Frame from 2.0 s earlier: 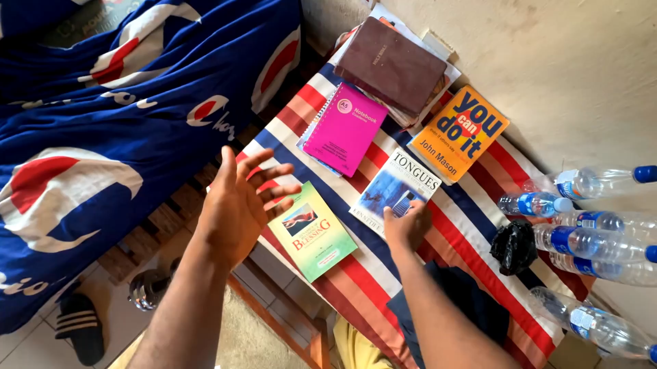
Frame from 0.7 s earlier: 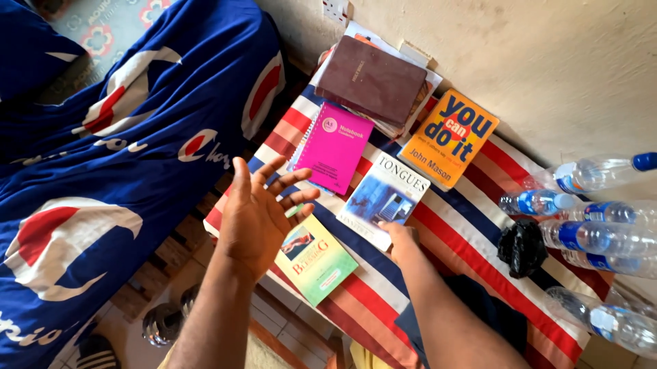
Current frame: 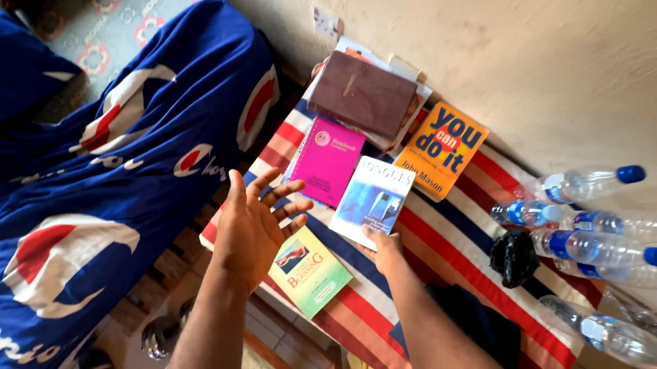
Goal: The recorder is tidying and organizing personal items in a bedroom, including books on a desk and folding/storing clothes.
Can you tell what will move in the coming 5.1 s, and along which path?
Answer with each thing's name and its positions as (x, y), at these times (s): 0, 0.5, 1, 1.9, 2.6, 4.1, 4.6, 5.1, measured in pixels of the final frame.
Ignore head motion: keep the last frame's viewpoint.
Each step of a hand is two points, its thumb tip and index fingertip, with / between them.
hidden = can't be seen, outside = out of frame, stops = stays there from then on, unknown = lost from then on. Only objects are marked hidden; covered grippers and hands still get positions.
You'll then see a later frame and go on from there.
white and blue Tongues book: (373, 202) (420, 183) (446, 140) stops
pink spiral notebook: (325, 161) (325, 161) (325, 161) (325, 161) (331, 157) (380, 214) stops
left hand: (229, 171)/(281, 170) (272, 106)/(323, 122) (296, 107)/(333, 124) (261, 110)/(305, 124) (222, 131)/(267, 142) (198, 173)/(251, 179) (163, 221)/(223, 217) (138, 245)/(201, 235)
right hand: (363, 226)/(368, 223) (415, 214)/(422, 199) (441, 166)/(446, 167) (411, 172)/(421, 149) (331, 186)/(344, 191) (400, 242)/(416, 244) (312, 290)/(341, 251) (331, 278)/(350, 255)

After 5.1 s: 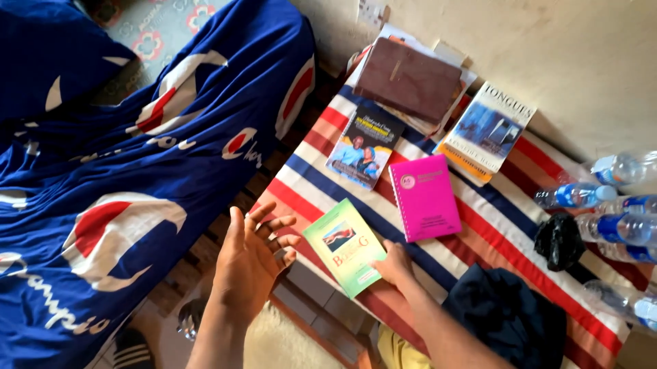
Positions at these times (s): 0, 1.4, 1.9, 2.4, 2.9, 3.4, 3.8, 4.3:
pink spiral notebook: (424, 198) (424, 198) (424, 198) (424, 198) (424, 200) (421, 188) (498, 135) (503, 124)
green Blessing book: (347, 247) (497, 127) stops
left hand: (231, 208)/(277, 204) (347, 36)/(391, 50) (350, 42)/(389, 61) (347, 51)/(387, 68) (340, 62)/(382, 78) (333, 56)/(373, 75) (343, 49)/(383, 70) (346, 53)/(384, 76)
right hand: (370, 262)/(388, 241) (493, 152)/(497, 149) (496, 163)/(527, 150) (467, 163)/(467, 137) (424, 207)/(457, 197) (433, 193)/(439, 185) (501, 143)/(508, 141) (489, 143)/(529, 128)

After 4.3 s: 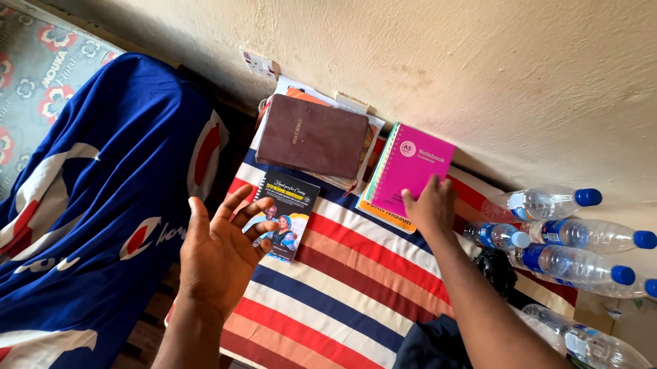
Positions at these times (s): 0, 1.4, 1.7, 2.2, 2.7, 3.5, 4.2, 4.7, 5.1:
pink spiral notebook: (414, 173) (396, 168) stops
black spiral notebook with couple photo: (283, 215) (273, 210) (272, 215) (281, 247) outside (304, 304) (412, 181) (403, 178) (409, 171)
left hand: (186, 195)/(255, 188) (114, 252)/(193, 220) (100, 270)/(182, 241) (140, 269)/(184, 254) outside/(148, 352) (157, 352)/(168, 312) (241, 224)/(250, 225) (280, 209)/(283, 210) (298, 195)/(301, 200)
right hand: (406, 191)/(441, 169) (284, 243)/(287, 248) (290, 243)/(292, 238) (315, 274)/(309, 245) outside/(248, 330) (334, 316)/(335, 251) (423, 204)/(422, 193) (406, 209)/(424, 199) (397, 214)/(389, 179)

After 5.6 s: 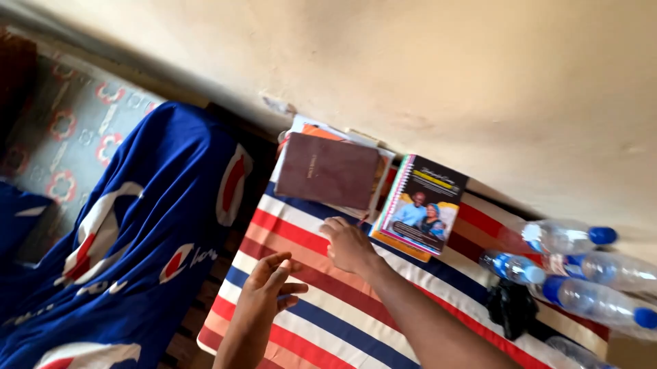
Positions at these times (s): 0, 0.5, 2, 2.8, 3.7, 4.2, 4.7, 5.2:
left hand: (287, 258)/(291, 257) (242, 271)/(250, 263) outside unknown
right hand: (329, 248)/(322, 229) (300, 217)/(296, 191) (378, 280)/(373, 262) outside outside outside/(476, 334) outside outside

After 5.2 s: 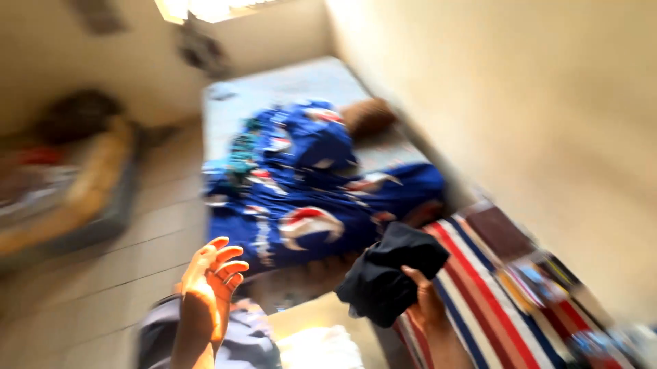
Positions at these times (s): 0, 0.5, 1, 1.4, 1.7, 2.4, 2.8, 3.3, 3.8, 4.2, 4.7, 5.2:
navy drawstring shorts: (392, 272) outside outside outside outside outside outside outside hidden hidden hidden hidden
left hand: (208, 250)/(225, 243) outside unknown
right hand: (405, 267)/(396, 257) (127, 362)/(111, 368) outside outside outside outside outside outside unknown

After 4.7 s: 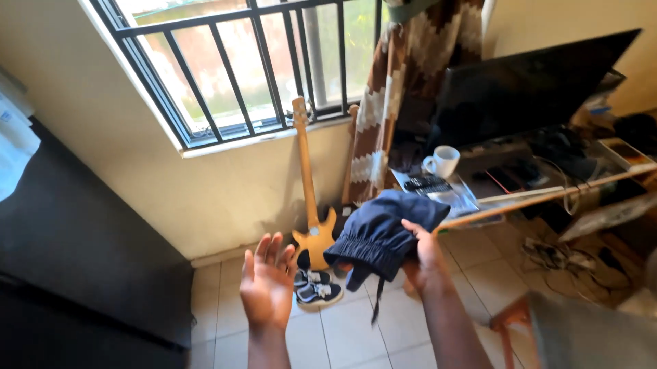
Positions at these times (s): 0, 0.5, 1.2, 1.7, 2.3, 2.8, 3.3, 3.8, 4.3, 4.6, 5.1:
navy drawstring shorts: (385, 234) (298, 176) (210, 189) (156, 177) (148, 175) (170, 199) (161, 223) (157, 216) (39, 242) outside outside
dark wardrobe door: (67, 333) (67, 333) (67, 333) (67, 333) outside outside hidden hidden hidden hidden hidden
left hand: (247, 253)/(268, 239) (193, 215)/(208, 202) (77, 250)/(89, 233) outside outside outside outside (92, 337)/(94, 329) outside outside outside
right hand: (405, 220)/(392, 216) (310, 162)/(298, 165) (216, 172)/(210, 177) (164, 159)/(158, 164) (153, 157)/(147, 164) (166, 184)/(160, 196) (154, 210)/(148, 225) (152, 201)/(145, 216) (30, 226)/(20, 241) outside outside

